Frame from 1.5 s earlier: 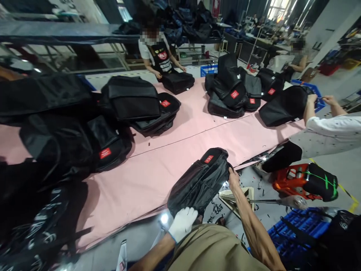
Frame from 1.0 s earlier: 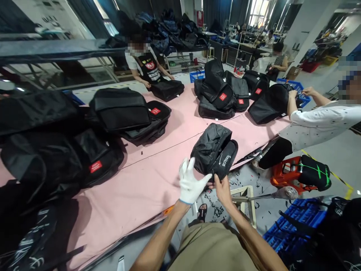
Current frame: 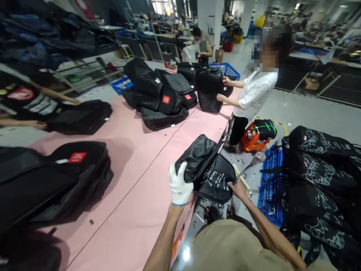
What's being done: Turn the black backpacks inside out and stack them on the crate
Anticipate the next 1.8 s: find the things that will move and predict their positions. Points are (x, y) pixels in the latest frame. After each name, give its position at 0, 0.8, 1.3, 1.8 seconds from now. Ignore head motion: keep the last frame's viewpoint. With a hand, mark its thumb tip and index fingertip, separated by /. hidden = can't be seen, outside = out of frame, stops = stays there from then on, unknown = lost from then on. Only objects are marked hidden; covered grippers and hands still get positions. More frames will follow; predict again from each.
black backpack with white print: (207, 170) (254, 189) (254, 162) (250, 169)
left hand: (186, 180)/(185, 164) (253, 174)/(259, 163) (256, 144)/(256, 146) (257, 148)/(251, 155)
right hand: (226, 179)/(231, 177) (279, 179)/(273, 180) (269, 145)/(272, 156) (269, 149)/(266, 158)

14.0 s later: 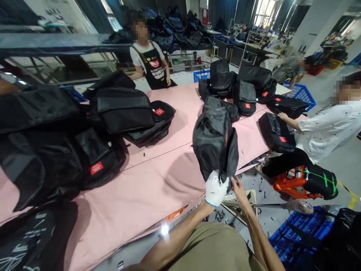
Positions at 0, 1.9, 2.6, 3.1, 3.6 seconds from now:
black backpack with white print: (215, 143) (247, 195) (294, 208) (280, 208) (283, 210)
right hand: (235, 176)/(235, 173) (266, 195)/(265, 189) (326, 210)/(322, 219) (297, 194)/(297, 203) (328, 216)/(312, 222)

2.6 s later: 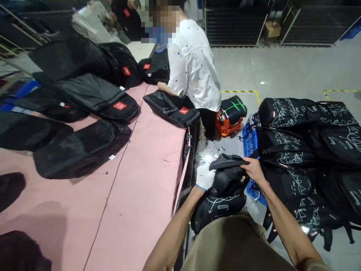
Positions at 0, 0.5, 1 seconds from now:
black backpack with white print: (222, 192) (217, 198) (218, 201)
left hand: (215, 168)/(218, 160) (217, 166)/(222, 169) (206, 167)/(200, 174)
right hand: (237, 164)/(242, 169) (222, 159)/(229, 163) (242, 165)/(241, 175)

